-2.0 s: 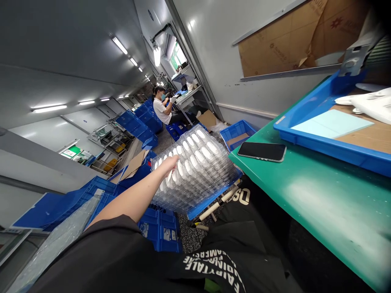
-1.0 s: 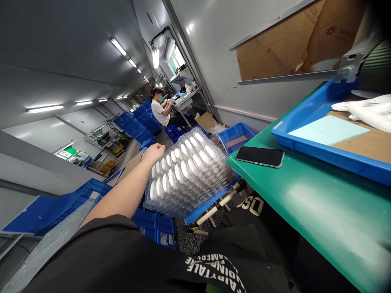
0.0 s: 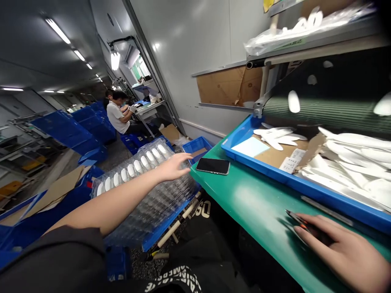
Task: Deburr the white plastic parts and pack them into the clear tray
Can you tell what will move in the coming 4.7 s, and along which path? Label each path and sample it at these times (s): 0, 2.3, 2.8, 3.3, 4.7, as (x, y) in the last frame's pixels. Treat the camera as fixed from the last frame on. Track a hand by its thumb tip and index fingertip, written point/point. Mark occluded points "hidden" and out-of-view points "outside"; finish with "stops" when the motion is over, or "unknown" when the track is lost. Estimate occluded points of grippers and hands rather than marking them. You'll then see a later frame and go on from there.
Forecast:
black smartphone: (213, 166) (213, 176) (213, 175) (212, 173) (207, 158)
left hand: (189, 169)/(192, 158) (200, 172)/(203, 165) (199, 172)/(200, 164) (210, 187)/(202, 166) (243, 139)/(247, 134)

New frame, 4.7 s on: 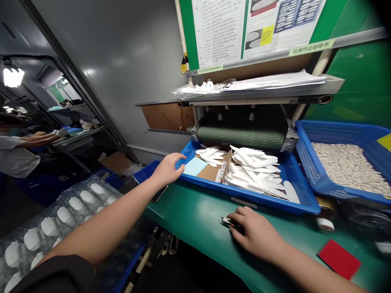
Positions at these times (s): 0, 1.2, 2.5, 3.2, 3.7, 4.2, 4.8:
red square deburring pad: (339, 260) (331, 250) (265, 181) (252, 192) (252, 196) (264, 187) (266, 188)
bunch of white oval plastic parts: hidden (222, 168) (242, 208) (239, 201) (237, 200) (231, 191) (214, 148)
left hand: (184, 165)/(187, 160) (224, 166)/(228, 166) (238, 207)/(243, 212) (236, 203)/(243, 204) (236, 201)/(244, 203) (231, 194)/(241, 196) (215, 151)/(213, 154)
right hand: (233, 227)/(228, 222) (326, 253)/(358, 254) (259, 180)/(254, 180) (254, 191)/(249, 187) (254, 191)/(248, 183) (261, 185)/(257, 179) (258, 186)/(252, 181)

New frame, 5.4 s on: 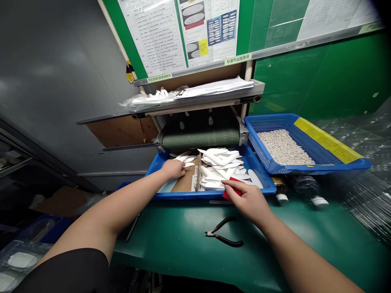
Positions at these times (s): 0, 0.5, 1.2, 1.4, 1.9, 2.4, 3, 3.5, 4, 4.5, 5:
red square deburring pad: (232, 190) (234, 193) (229, 198) (227, 197) (230, 194) (229, 195) (228, 198) (226, 197) (226, 196) (239, 193) (230, 194)
bunch of white oval plastic parts: (187, 170) (193, 185) (207, 218) (209, 220) (210, 222) (210, 220) (177, 176) (176, 154) (182, 156) (212, 201) (212, 216)
left hand: (184, 170)/(181, 172) (203, 178)/(199, 182) (212, 222)/(219, 216) (213, 222)/(216, 216) (211, 222)/(215, 217) (212, 220)/(212, 217) (187, 176)/(190, 173) (179, 158)/(176, 161) (183, 161)/(180, 161) (217, 207)/(216, 212) (213, 223)/(219, 219)
right hand: (226, 188)/(221, 184) (228, 184)/(223, 183) (219, 194)/(215, 192) (222, 197)/(219, 194) (224, 200)/(220, 195) (225, 203)/(218, 197) (221, 197)/(216, 193) (220, 196)/(213, 193) (222, 193)/(215, 190) (231, 185)/(223, 184) (224, 192)/(221, 190)

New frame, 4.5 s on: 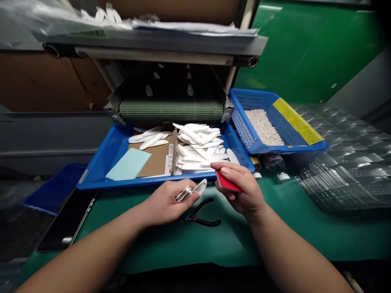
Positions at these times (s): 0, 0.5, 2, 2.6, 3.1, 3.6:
red square deburring pad: (227, 181) (214, 181) (213, 186) (215, 191) (209, 184) (208, 184)
bunch of white oval plastic parts: (192, 191) (192, 209) (194, 210) (192, 211) (141, 144) (150, 137)
left hand: (198, 198)/(196, 202) (194, 217)/(200, 212) (195, 213)/(191, 216) (193, 209)/(184, 212) (152, 152)/(155, 146) (152, 143)/(149, 143)
right hand: (218, 171)/(207, 170) (208, 179)/(202, 177) (210, 185)/(202, 182) (208, 189)/(200, 184) (205, 185)/(197, 179) (203, 185)/(194, 180)

